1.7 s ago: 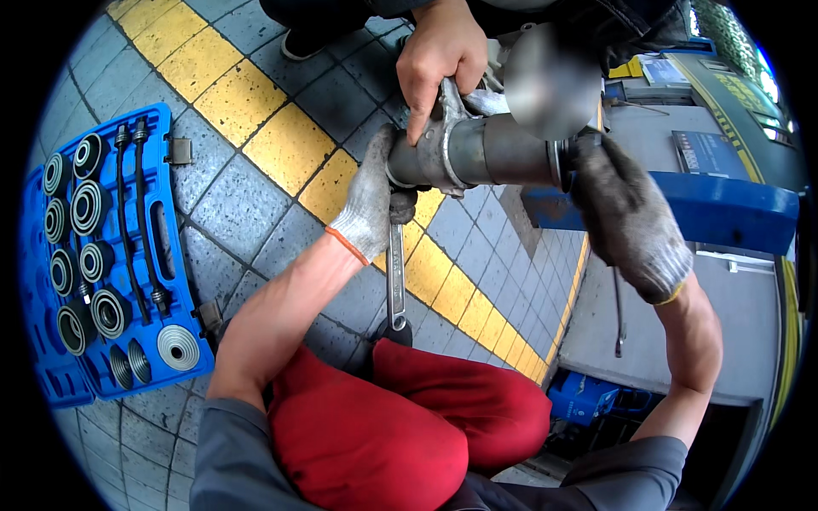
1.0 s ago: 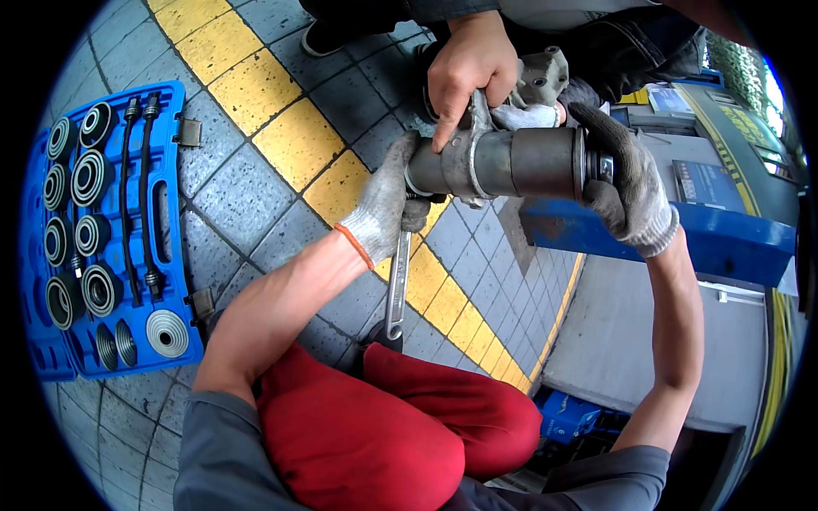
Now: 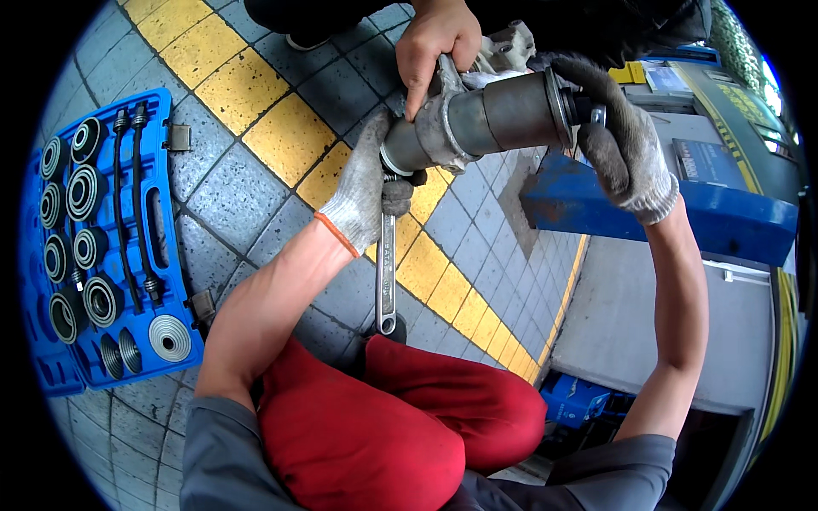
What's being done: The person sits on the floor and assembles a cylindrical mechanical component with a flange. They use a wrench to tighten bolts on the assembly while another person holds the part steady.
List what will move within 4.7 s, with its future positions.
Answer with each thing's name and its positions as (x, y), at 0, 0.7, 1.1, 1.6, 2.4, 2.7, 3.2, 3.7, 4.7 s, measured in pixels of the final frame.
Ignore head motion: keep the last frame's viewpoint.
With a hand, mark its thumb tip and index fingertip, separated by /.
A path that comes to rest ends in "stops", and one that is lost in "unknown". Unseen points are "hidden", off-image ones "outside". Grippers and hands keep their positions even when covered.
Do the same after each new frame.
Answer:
cylindrical metal press assembly with flange: (476, 124) (462, 97) (475, 101) (473, 96) (562, 127) (567, 132) (532, 88) (487, 85) (454, 89)
silver adjustable wrench: (387, 259) (390, 299) (404, 312) (410, 311) (484, 306) (484, 298) (441, 292) (388, 291) (383, 306)
long combination wrench: (597, 118) (600, 157) (594, 177) (577, 161) (617, 180) (614, 181) (600, 220) (516, 194) (508, 205)
left hand: (378, 116)/(417, 146) (384, 118)/(439, 165) (423, 128)/(459, 180) (429, 149)/(459, 195) (444, 142)/(500, 195) (452, 134)/(501, 188) (434, 102)/(475, 164) (412, 104)/(439, 170) (407, 145)/(445, 206)
right hand: (576, 131)/(563, 65) (602, 40)/(580, 49) (622, 31)/(587, 47) (619, 45)/(579, 42) (663, 108)/(656, 89) (636, 128)/(663, 88) (611, 169)/(600, 140) (527, 156)/(516, 122) (519, 146)/(496, 125)

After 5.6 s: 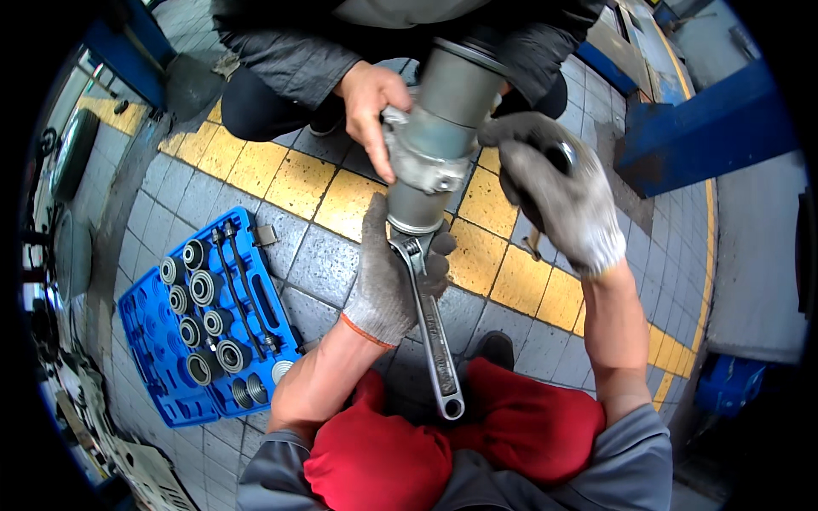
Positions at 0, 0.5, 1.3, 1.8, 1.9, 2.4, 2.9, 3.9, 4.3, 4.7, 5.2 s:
cylindrical metal press assembly with flange: (440, 135) (457, 145) (465, 150) (464, 156) (463, 160) (453, 169) (448, 169) (429, 154) (437, 170) (455, 169) (456, 176)
silver adjustable wrench: (431, 324) (430, 307) (424, 288) (423, 279) (422, 277) (412, 253) (407, 250) (423, 277) (423, 285) (421, 292) (417, 300)
long combination wrench: (547, 192) (520, 230) (506, 264) (489, 264) (482, 268) (463, 284) (462, 277) (612, 122) (474, 125) (491, 121) (512, 141)
left hand: (374, 199)/(444, 219) (370, 196)/(426, 205) (371, 190)/(420, 195) (372, 192)/(420, 190) (371, 191)/(419, 188) (361, 189)/(407, 189) (352, 185)/(399, 180) (373, 186)/(424, 188) (384, 193)/(425, 197) (391, 190)/(429, 196) (382, 190)/(410, 207)
right hand: (505, 154)/(492, 139) (455, 216)/(438, 158) (463, 254)/(456, 184) (455, 260)/(448, 186) (453, 262)/(444, 189) (446, 276)/(436, 213) (447, 271)/(436, 208) (615, 138)/(593, 98) (487, 140)/(459, 90) (503, 136)/(454, 88) (513, 151)/(476, 103)

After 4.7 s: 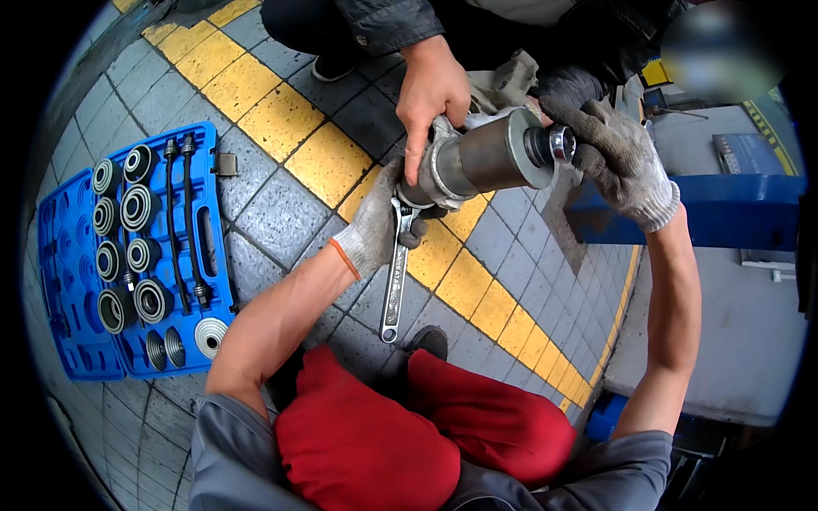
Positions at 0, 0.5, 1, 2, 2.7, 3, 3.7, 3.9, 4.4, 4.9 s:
cylindrical metal press assembly with flange: (470, 164) (473, 170) (488, 176) (495, 159) (486, 161) (514, 162) (492, 157) (500, 158) (512, 156) (501, 151)
silver adjustable wrench: (396, 271) (393, 277) (415, 271) (417, 264) (427, 267) (440, 267) (419, 268) (418, 270) (419, 273) (429, 290)
long combination wrench: (566, 144) (568, 166) (585, 252) (599, 141) (598, 263) (652, 193) (597, 137) (606, 140) hidden hidden
left hand: (398, 160)/(435, 179) (390, 156)/(416, 183) (397, 161)/(427, 175) (407, 151)/(437, 179) (402, 155)/(434, 184) (407, 155)/(433, 193) (403, 152)/(430, 189) (406, 152)/(434, 187) (405, 165)/(433, 189) (400, 162)/(439, 188)
right hand: (569, 159)/(550, 105) (565, 173)/(549, 123) (569, 208)/(564, 195) (598, 145)/(592, 118) (591, 170)/(564, 202) (615, 186)/(608, 161) (597, 138)/(586, 114) (604, 146)/(589, 120) (621, 135)/(602, 104) (611, 151)/(610, 104)

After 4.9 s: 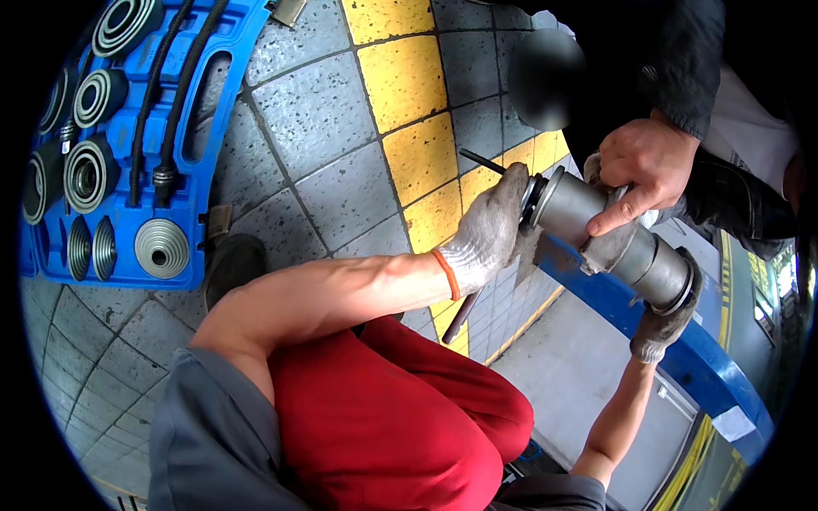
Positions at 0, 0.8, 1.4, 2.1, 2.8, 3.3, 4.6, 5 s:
cylindrical metal press assembly with flange: (616, 240) (604, 236) (598, 238) (579, 231) (590, 229) (599, 245) (587, 237) (589, 235)
silver adjustable wrench: (470, 301) (444, 273) (421, 227) (431, 226) (431, 208) (428, 186) (452, 271) (442, 258)
long combination wrench: hidden (627, 348) (640, 323) (655, 289) (666, 287) (671, 292) (618, 362) (665, 293)
left hand: (518, 159)/(533, 210) (485, 183)/(489, 232) (532, 158)/(509, 227) (533, 174)/(533, 215) (535, 176)/(529, 214) (537, 164)/(519, 210) (525, 163)/(522, 210) (535, 164)/(541, 192)
right hand: (659, 282)/(685, 258) (653, 296)/(678, 269) (669, 282)/(667, 240) (642, 287)/(658, 241) (658, 281)/(669, 238) (668, 287)/(670, 242) (641, 313)/(657, 270) (683, 290)/(678, 259)

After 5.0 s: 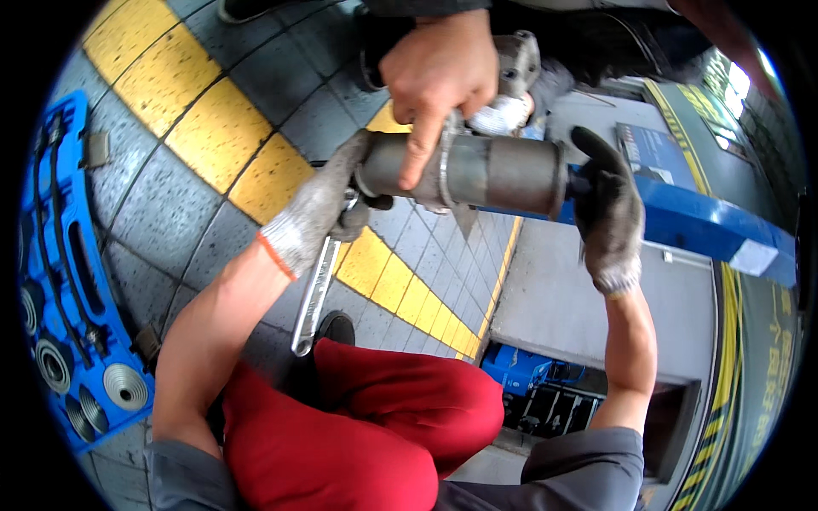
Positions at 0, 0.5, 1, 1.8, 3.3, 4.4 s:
cylindrical metal press assembly with flange: (463, 170) (446, 166) (443, 166) (450, 175) (445, 168) (442, 173)
silver adjustable wrench: (321, 277) (303, 264) (305, 268) (330, 282) (322, 271) (336, 282)
long combination wrench: (582, 185) (592, 141) (581, 164) (563, 304) (566, 192) (566, 303)
left hand: (361, 136)/(388, 157) (350, 131)/(381, 151) (349, 127)/(374, 156) (347, 135)/(377, 179) (358, 131)/(384, 171) (350, 139)/(379, 175)
right hand: (600, 172)/(580, 138) (534, 219)/(540, 119) (527, 216)/(538, 121) (568, 217)/(555, 179) (538, 209)/(555, 117) (566, 211)/(548, 206)

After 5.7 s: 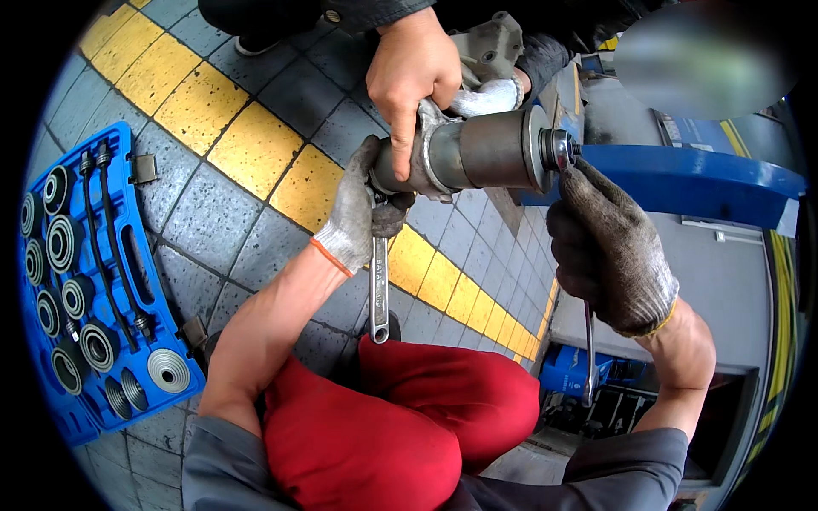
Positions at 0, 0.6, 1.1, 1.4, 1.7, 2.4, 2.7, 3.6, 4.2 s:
silver adjustable wrench: (380, 268) (367, 263) (375, 271) (366, 272) (369, 271) (364, 274) (365, 274) (357, 272) (380, 281)
long combination wrench: (583, 275) (569, 149) (568, 173) (587, 286) (589, 168) (549, 163) (576, 285) (565, 143) (579, 285)
left hand: (373, 141)/(403, 168) (373, 141)/(404, 168) (365, 143)/(401, 169) (360, 145)/(391, 176) (341, 136)/(375, 175) (353, 139)/(384, 168) (358, 145)/(389, 177) (360, 138)/(394, 171) (365, 151)/(395, 178)
right hand: (573, 181)/(554, 182) (577, 155)/(554, 98) (565, 171)/(552, 158) (583, 179)/(554, 208) (559, 162)/(553, 160) (548, 148)/(530, 127) (585, 167)/(532, 201) (565, 154)/(537, 102) (580, 169)/(552, 199)

